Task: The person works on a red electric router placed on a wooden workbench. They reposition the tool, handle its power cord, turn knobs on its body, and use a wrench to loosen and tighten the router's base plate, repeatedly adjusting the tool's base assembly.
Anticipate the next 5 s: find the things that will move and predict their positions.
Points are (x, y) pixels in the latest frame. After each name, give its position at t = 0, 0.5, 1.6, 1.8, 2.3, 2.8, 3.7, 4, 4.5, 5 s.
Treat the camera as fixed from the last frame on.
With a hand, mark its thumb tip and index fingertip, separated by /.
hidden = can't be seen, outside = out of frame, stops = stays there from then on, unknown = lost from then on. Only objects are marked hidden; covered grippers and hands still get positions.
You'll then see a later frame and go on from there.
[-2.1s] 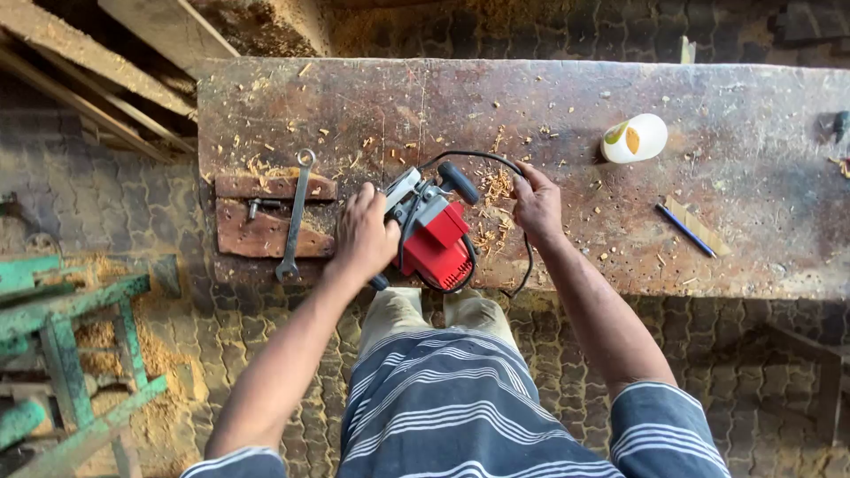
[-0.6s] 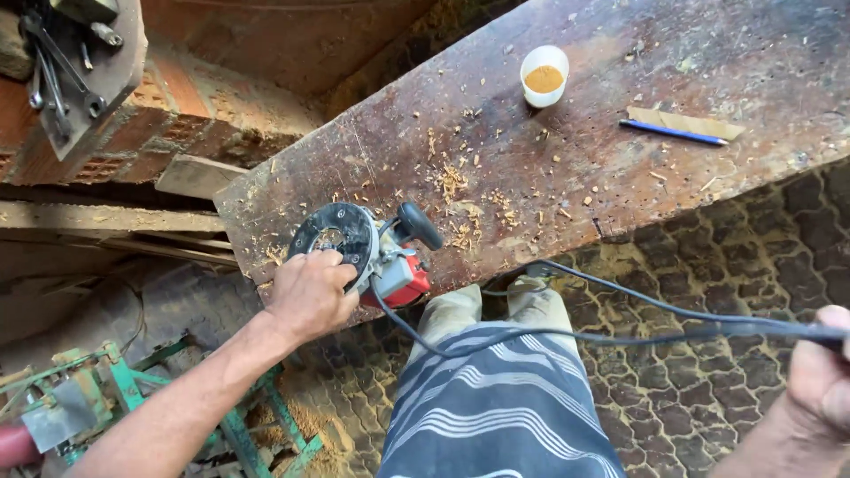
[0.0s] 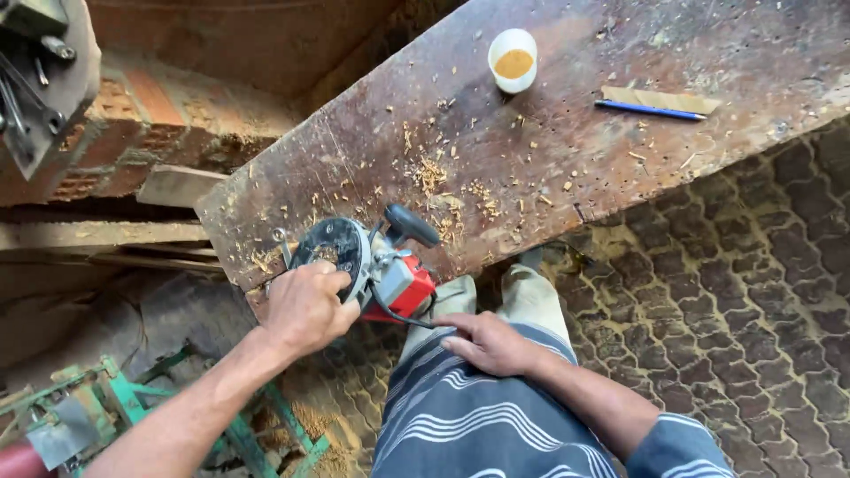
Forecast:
red electric router: (376, 270) (377, 272) (390, 282) (386, 279) (388, 277) (387, 283) (419, 288) (427, 262) (436, 241) (418, 243)
black power cord: (414, 320) (397, 319) hidden hidden hidden hidden (496, 255) (451, 339) (481, 313) (483, 298)
left hand: (354, 301)/(342, 293) (356, 302)/(342, 296) (378, 310)/(363, 302) (375, 306)/(359, 302) (375, 310)/(363, 304) (372, 320)/(364, 314) (364, 287)/(362, 276) (375, 249)/(379, 240) (385, 223)/(383, 216) (351, 209)/(335, 212)
right hand: (448, 347)/(436, 323) (412, 341)/(417, 333) (447, 318)/(436, 305) (420, 320)/(438, 308) (418, 321)/(395, 292) (455, 264)/(436, 243) (461, 264)/(438, 270) (469, 255)/(447, 258) (490, 225)/(472, 231) (501, 225)/(496, 225)

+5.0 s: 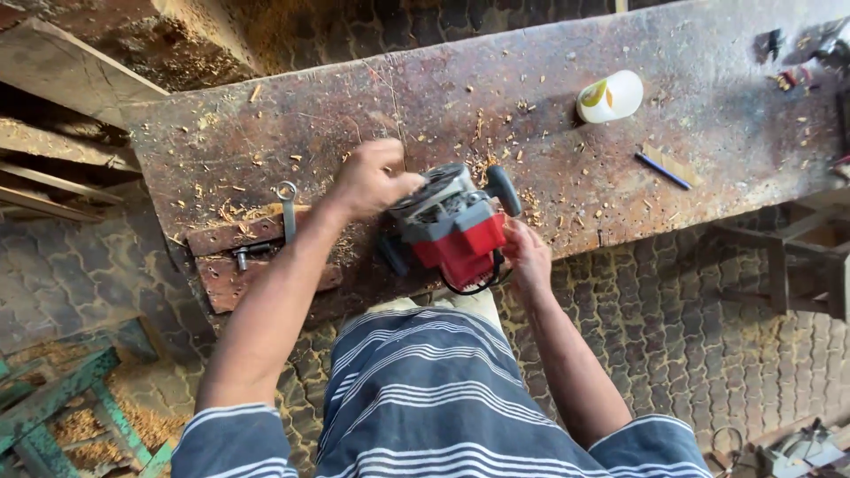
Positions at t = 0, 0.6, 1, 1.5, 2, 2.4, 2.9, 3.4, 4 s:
red electric router: (450, 228) (446, 224) (443, 226) (444, 226) (443, 198) (447, 190) (450, 203) (451, 212) (463, 216)
steel combination wrench: (290, 222) (292, 239) (293, 256) (352, 346) (318, 257) (343, 224) (389, 288) (363, 272) (388, 268)
left hand: (416, 178)/(388, 176) (313, 288)/(299, 286) (315, 301)/(311, 305) (373, 324)/(391, 336) (333, 253)/(341, 244) (345, 232)/(363, 221) (397, 286)/(399, 259) (376, 271)/(372, 266) (388, 265)/(397, 249)
right hand: (516, 228)/(501, 225) (459, 227)/(479, 158) (443, 216)/(452, 141) (441, 216)/(467, 157) (452, 203)/(487, 155) (452, 201)/(484, 149) (454, 197)/(490, 147) (454, 200)/(489, 152) (464, 196)/(491, 148)

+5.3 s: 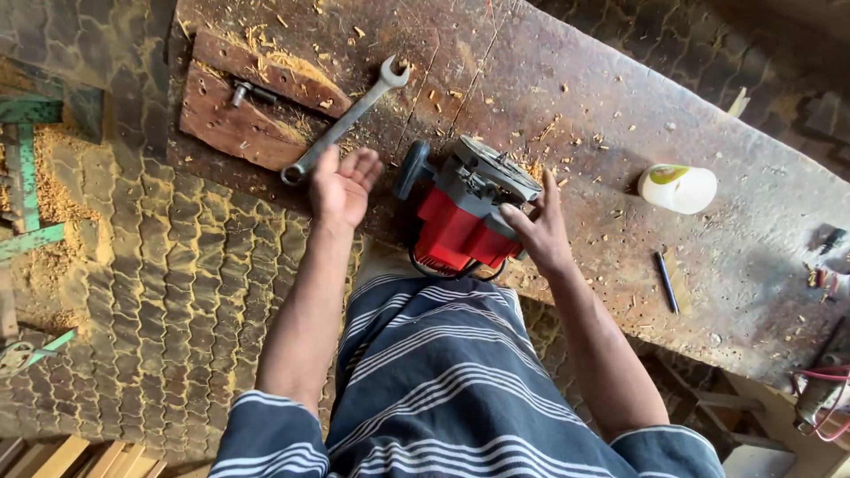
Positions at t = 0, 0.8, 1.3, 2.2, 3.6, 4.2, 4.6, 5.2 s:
red electric router: (471, 207) (517, 289) (444, 324) (385, 262) (402, 228) (407, 227) (409, 221) (415, 217)
black power cord: (445, 275) (473, 345) (494, 400) (391, 276) hidden hidden hidden hidden
left hand: (329, 145)/(352, 148) (444, 277)/(435, 267) (379, 287)/(388, 297) (350, 288)/(363, 283) (396, 225)/(381, 229) (427, 232)/(388, 215) (430, 234)/(392, 220) (437, 225)/(398, 212)
right hand: (501, 209)/(545, 173) (594, 292)/(594, 283) (521, 279)/(514, 269) (395, 193)/(406, 192) (425, 232)/(399, 197) (426, 236)/(404, 202) (432, 233)/(404, 199) (435, 227)/(384, 185)

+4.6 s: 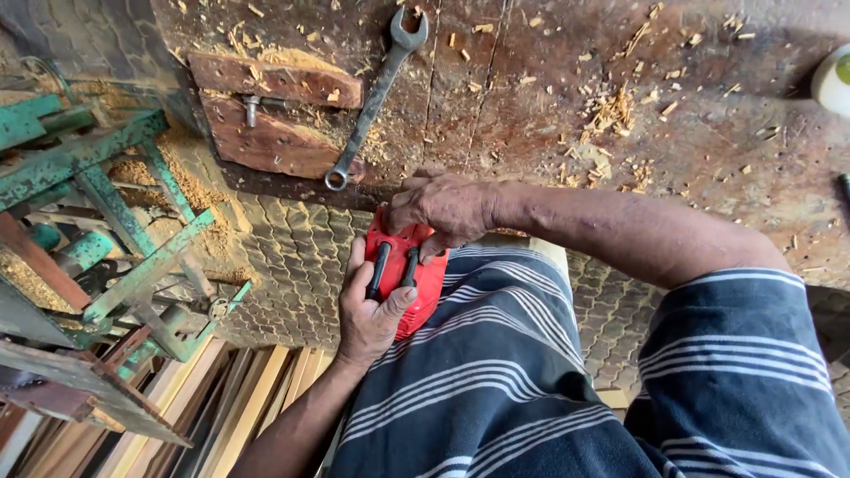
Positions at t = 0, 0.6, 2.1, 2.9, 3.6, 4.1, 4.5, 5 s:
red electric router: (402, 266) (404, 264) (420, 251) (410, 227) (406, 228) (398, 228) (395, 230) (386, 238)
left hand: (416, 293)/(388, 261) (417, 290)/(389, 257) (430, 254)/(403, 216) (459, 286)/(443, 278) (449, 281)/(439, 276) (442, 275)/(433, 269) (442, 276)/(432, 272) (448, 264)/(439, 256)
right hand: (436, 269)/(396, 236) (436, 265)/(368, 228) (452, 227)/(404, 199) (454, 235)/(428, 223) (457, 243)/(413, 226) (460, 246)/(412, 229) (461, 246)/(415, 231) (455, 242)/(415, 222)

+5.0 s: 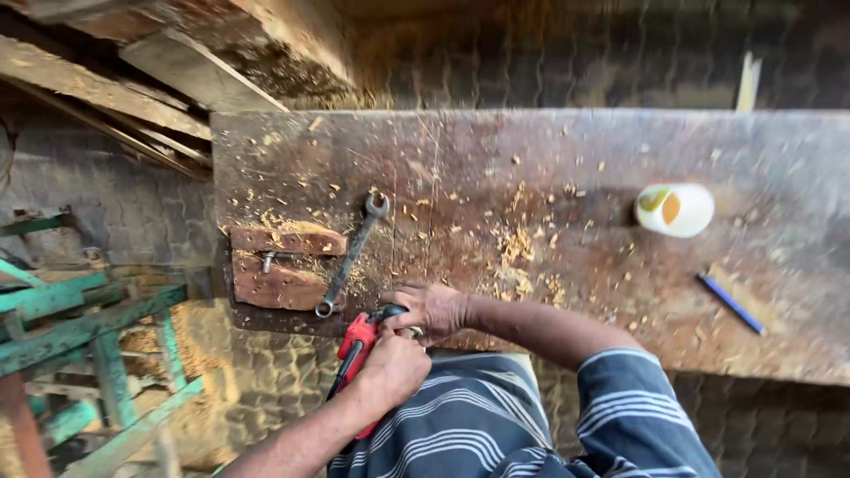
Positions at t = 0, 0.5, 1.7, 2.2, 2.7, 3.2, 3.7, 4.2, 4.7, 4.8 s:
red electric router: (361, 345) (369, 346) (364, 363) (356, 359) (365, 358) (357, 353) (358, 351) (360, 354) (365, 348) (359, 353)
left hand: (414, 366)/(406, 361) (433, 357)/(429, 352) (389, 384)/(359, 365) (383, 379)/(358, 372) (388, 384)/(358, 366) (388, 383)/(354, 358) (391, 386)/(358, 360) (389, 378)/(355, 354) stops
right hand: (418, 346)/(383, 327) (415, 343)/(378, 320) (392, 352)/(370, 339) (390, 366)/(373, 353) (375, 322)/(362, 297) (380, 284)/(325, 254) (399, 354)/(311, 318) (405, 368)/(306, 334) (358, 296)/(305, 242) (376, 367)/(292, 324)

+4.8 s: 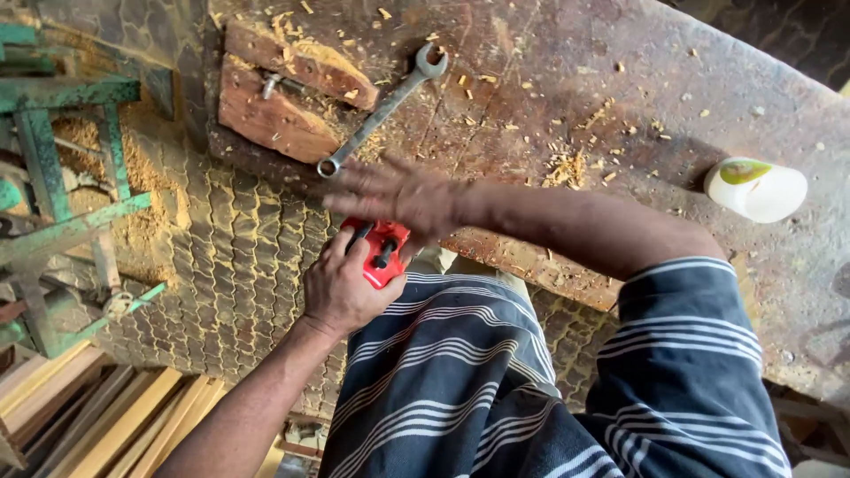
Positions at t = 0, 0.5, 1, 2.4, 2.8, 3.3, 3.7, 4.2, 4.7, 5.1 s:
red electric router: (380, 247) (378, 245) (375, 242) (468, 250) (462, 238) (447, 239) (448, 235) (447, 242) stops
steel combination wrench: (381, 112) (381, 112) (381, 112) (381, 112) (381, 112) (368, 122) (288, 220) (284, 248) (374, 302) (375, 269)
left hand: (401, 279)/(370, 249) (399, 283)/(366, 245) (398, 283)/(366, 239) (411, 262)/(408, 236) (358, 213)/(344, 213) (334, 155)/(336, 153) (263, 251)/(279, 217) (294, 240)/(305, 236) (380, 305)/(378, 287) (378, 266)/(386, 251)
right hand: (391, 266)/(323, 193) (404, 238)/(326, 191) (397, 209)/(414, 160) (536, 219)/(535, 197) (533, 216)/(546, 198) (452, 238)/(519, 174) (454, 226)/(523, 182) (451, 228)/(524, 180) (444, 234)/(521, 184) (446, 235)/(522, 185)

